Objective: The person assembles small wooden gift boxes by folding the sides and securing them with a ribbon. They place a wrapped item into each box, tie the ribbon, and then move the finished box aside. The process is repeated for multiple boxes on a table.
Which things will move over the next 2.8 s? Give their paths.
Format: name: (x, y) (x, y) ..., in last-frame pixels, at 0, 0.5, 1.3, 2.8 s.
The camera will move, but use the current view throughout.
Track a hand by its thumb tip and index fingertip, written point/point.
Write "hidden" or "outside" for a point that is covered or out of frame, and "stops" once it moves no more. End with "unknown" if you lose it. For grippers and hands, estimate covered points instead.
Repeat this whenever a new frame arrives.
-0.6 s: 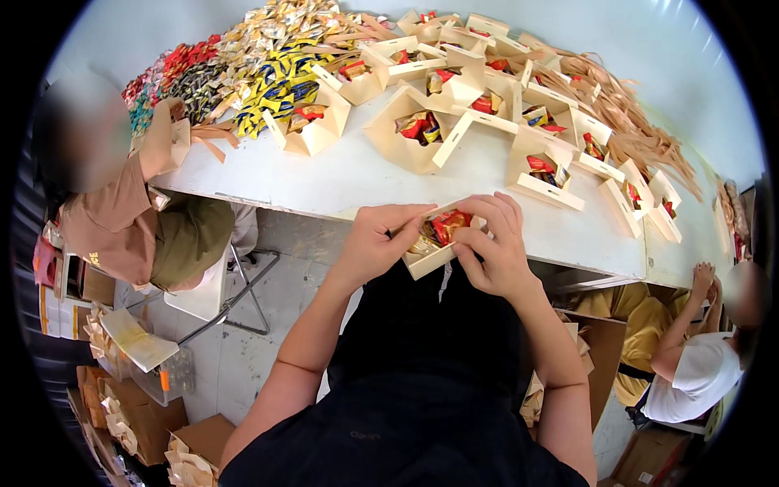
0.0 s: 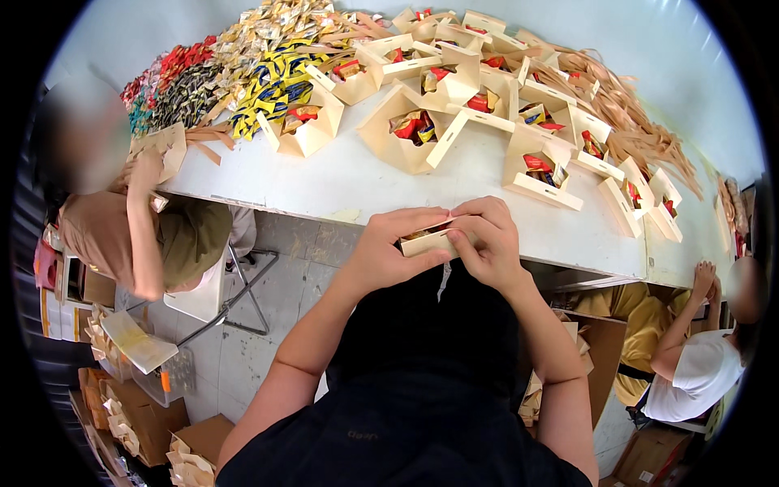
small wooden gift box with wrapped sweets: (430, 239) (432, 216) (455, 211) (446, 205)
left hand: (440, 243)/(450, 216) (429, 223)/(431, 200) (452, 225)/(448, 204) (445, 213)/(440, 197)
right hand: (451, 233)/(456, 224) (522, 187)/(535, 171) (575, 75)/(582, 70) (616, 307)/(611, 270)

